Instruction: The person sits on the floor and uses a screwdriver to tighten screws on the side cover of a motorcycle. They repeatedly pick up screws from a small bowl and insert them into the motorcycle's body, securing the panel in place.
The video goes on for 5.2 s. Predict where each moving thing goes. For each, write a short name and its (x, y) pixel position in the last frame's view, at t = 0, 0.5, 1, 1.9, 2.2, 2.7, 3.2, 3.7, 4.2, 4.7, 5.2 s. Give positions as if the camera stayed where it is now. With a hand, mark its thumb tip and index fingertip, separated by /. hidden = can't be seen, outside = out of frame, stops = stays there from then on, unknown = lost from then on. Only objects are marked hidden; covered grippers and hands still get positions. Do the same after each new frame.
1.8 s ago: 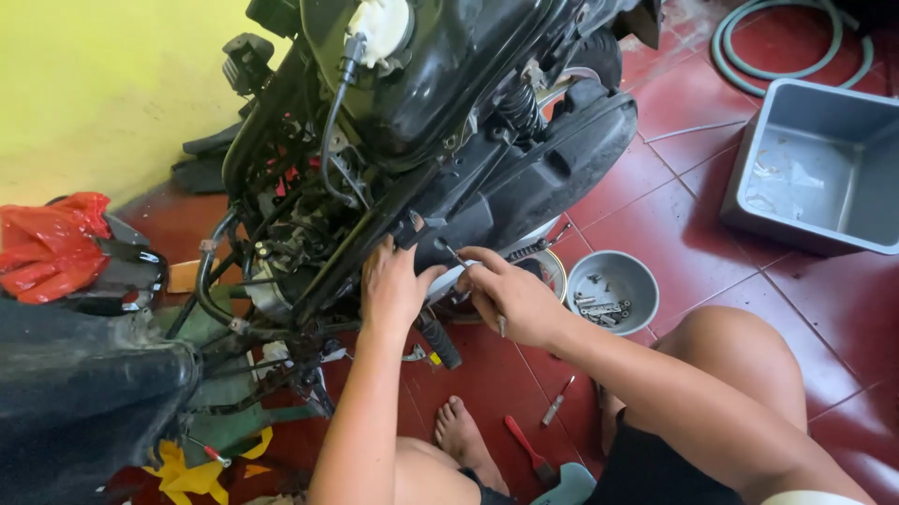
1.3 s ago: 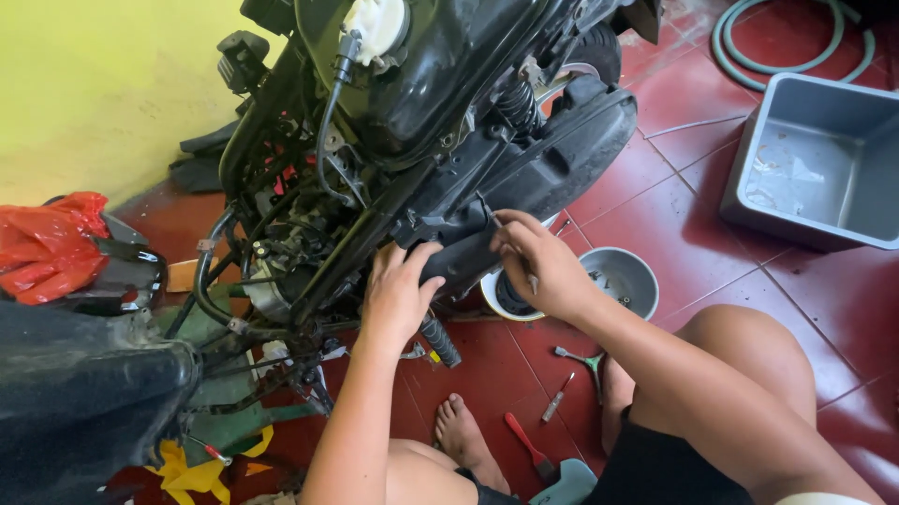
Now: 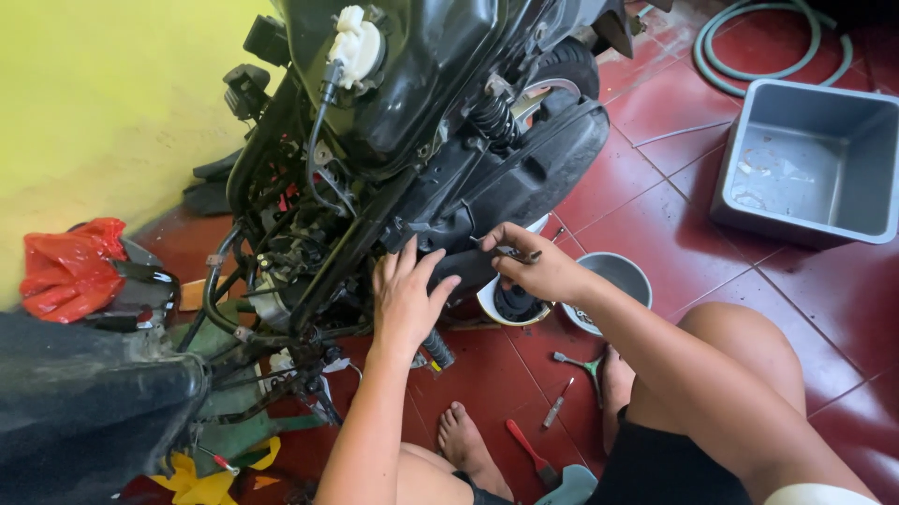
Y-shaped brass-coloured screwdriver: (510, 254) (472, 258) (481, 249) (603, 281) (816, 222) (797, 193) (759, 189) (748, 192) (692, 218) (627, 225) (548, 274)
left hand: (457, 280)/(440, 254) (458, 280)/(427, 236) (437, 251)/(426, 230) (542, 298)/(545, 292) (594, 301)/(610, 281) (606, 300)/(609, 284) (588, 286)/(590, 290) (585, 286)/(586, 289) (602, 281)/(608, 275) (572, 226)/(575, 207) (474, 241)/(469, 214)
right hand: (498, 262)/(486, 250) (464, 258)/(456, 252) (466, 259)/(453, 252) (574, 283)/(564, 270) (754, 191)/(733, 183) (740, 176)/(722, 173) (712, 185)/(698, 183) (704, 180)/(686, 175) (662, 217)/(642, 193) (594, 242)/(586, 224) (526, 279)/(516, 261)

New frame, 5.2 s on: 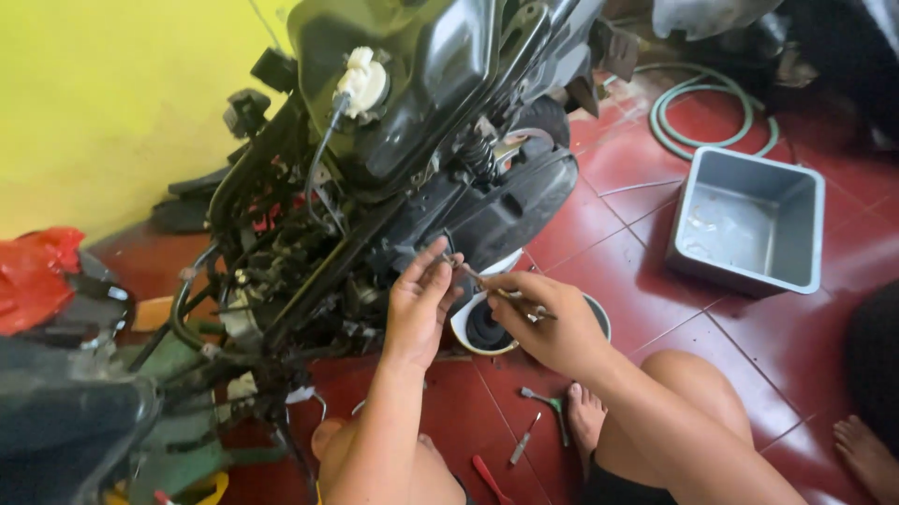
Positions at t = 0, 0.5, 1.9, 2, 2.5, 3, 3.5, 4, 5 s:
Y-shaped brass-coloured screwdriver: (511, 299) (506, 290) (460, 300) (458, 294) (447, 281) (443, 280) (444, 280) (443, 283) (455, 289)
black plastic side cover: hidden hidden hidden hidden (419, 281) (422, 280) (423, 282) (420, 284) (404, 295)
left hand: (446, 267)/(443, 242) (453, 262)/(453, 248) (445, 283)/(434, 263) (446, 280)/(437, 262) (432, 281)/(414, 255) (429, 278)/(417, 262) (427, 276)/(421, 267) (426, 280)/(417, 259) (474, 313)/(478, 304)
right hand: (492, 302)/(484, 286) (495, 295)/(485, 280) (450, 307)/(432, 258) (450, 301)/(432, 255) (443, 288)/(435, 233) (441, 286)/(435, 235) (443, 284)/(434, 236) (440, 283)/(433, 240) (433, 255)/(439, 256)

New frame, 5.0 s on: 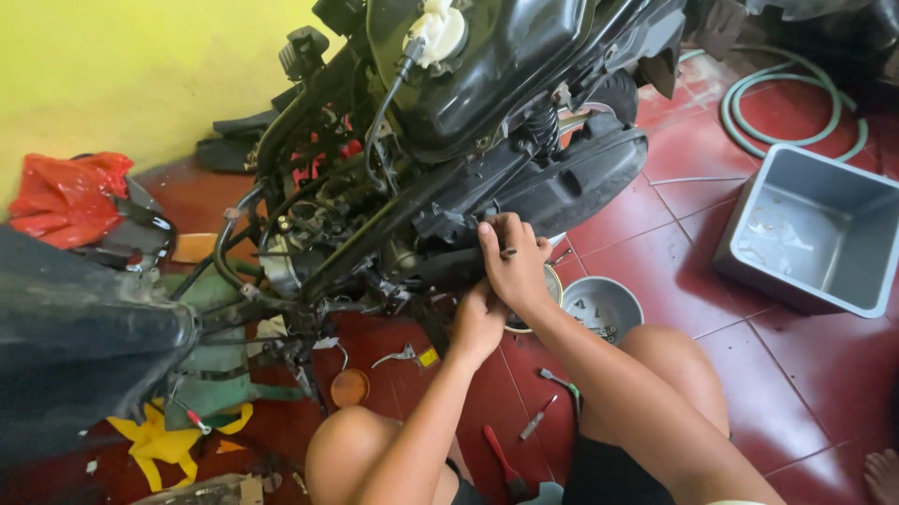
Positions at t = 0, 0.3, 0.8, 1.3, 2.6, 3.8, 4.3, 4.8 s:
black plastic side cover: (452, 267) (452, 267) (452, 267) (477, 262) stops
left hand: (514, 291)/(519, 282) (503, 287)/(505, 287) (480, 269)/(473, 265) (475, 261)/(492, 236) (484, 243)/(494, 233) stops
right hand: (482, 226)/(486, 228) (505, 248)/(529, 203) (507, 272)/(504, 255) (490, 259)/(487, 276) (518, 263)/(504, 244) (509, 240)/(535, 211) (508, 269)/(497, 260) (489, 245)/(502, 248)

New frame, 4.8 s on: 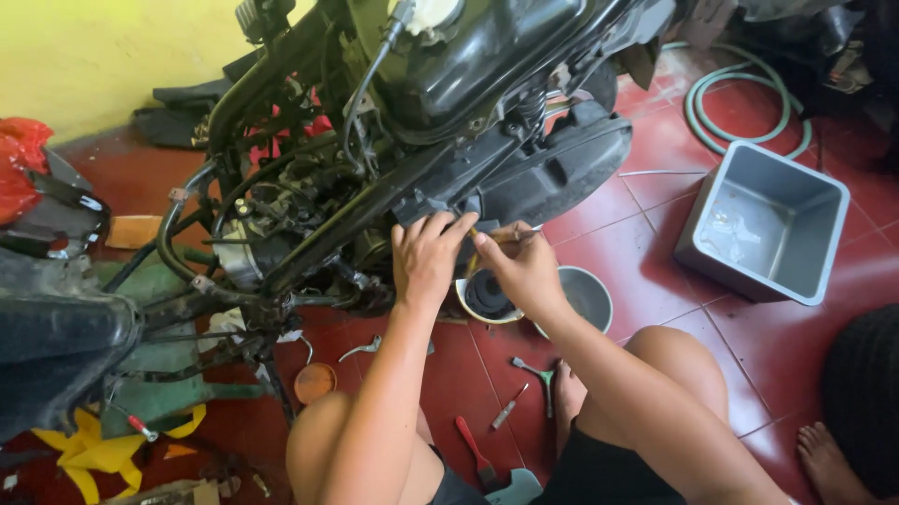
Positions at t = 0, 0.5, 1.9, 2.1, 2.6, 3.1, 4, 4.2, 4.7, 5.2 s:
left hand: (463, 233)/(474, 218) (460, 231)/(471, 217) (464, 236)/(470, 213) (467, 231)/(483, 217) (467, 217)/(483, 212) (464, 213)/(472, 192) (469, 204)/(453, 194) (463, 203)/(449, 197) (467, 231)/(478, 209) (464, 223)/(478, 218)
right hand: (473, 237)/(485, 240) (485, 271)/(474, 251) (484, 243)/(498, 239) (471, 242)/(480, 243) (509, 237)/(544, 193) (489, 257)/(479, 243) (494, 261)/(482, 237) (496, 255)/(482, 234) (484, 239)/(479, 227) (489, 271)/(474, 253)

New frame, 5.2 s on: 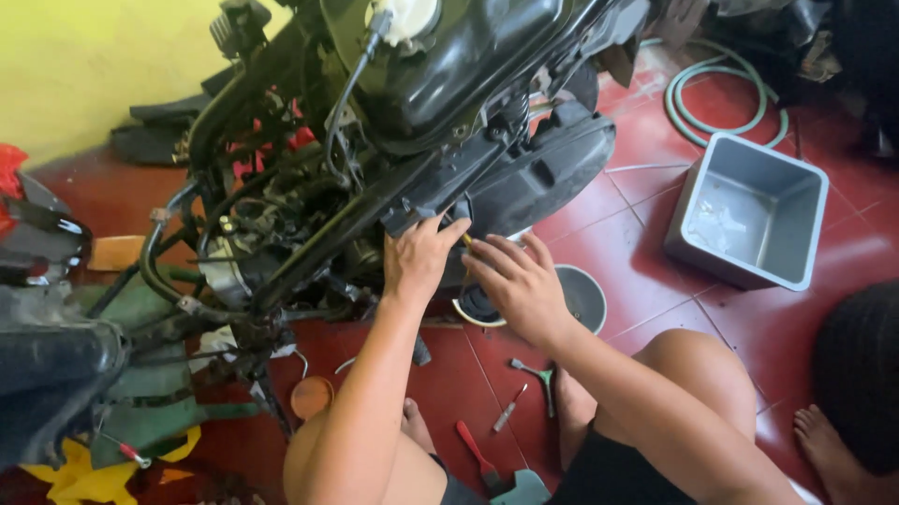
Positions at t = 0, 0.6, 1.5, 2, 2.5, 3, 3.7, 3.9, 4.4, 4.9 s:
black plastic side cover: (451, 269) (458, 271) (451, 272) (453, 277) (448, 277) (456, 269) (447, 276) (449, 274) (433, 240) (433, 240)
left hand: (453, 229)/(467, 224) (462, 232)/(475, 220) (444, 244)/(441, 224) (452, 279)/(447, 255) (450, 244)/(459, 229) (457, 233)/(470, 227) (455, 234)/(470, 225) (446, 256)/(456, 234) (471, 279)/(467, 255) (470, 269)/(468, 251)
right hand: (481, 276)/(466, 260) (474, 234)/(477, 229) (478, 258)/(466, 247) (459, 259)/(458, 247) (484, 245)/(481, 243) (483, 244)/(519, 215) (475, 258)/(459, 245) (474, 259)/(459, 240) (461, 262)/(450, 231) (483, 270)/(473, 244)

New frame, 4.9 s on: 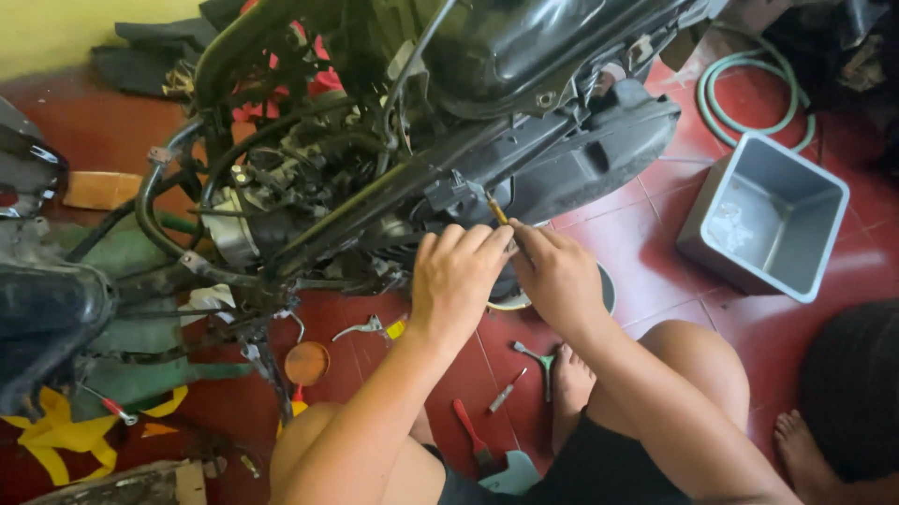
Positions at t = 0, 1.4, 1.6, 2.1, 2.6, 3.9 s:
left hand: (508, 254)/(508, 235) (493, 260)/(482, 266) (494, 262)/(478, 270) (498, 261)/(479, 266) (520, 269)/(511, 245) (545, 242)/(535, 214)
right hand: (516, 255)/(509, 226) (497, 244)/(491, 208) (509, 258)/(520, 218) (527, 259)/(537, 254) (524, 256)/(532, 258) (498, 266)/(506, 270)

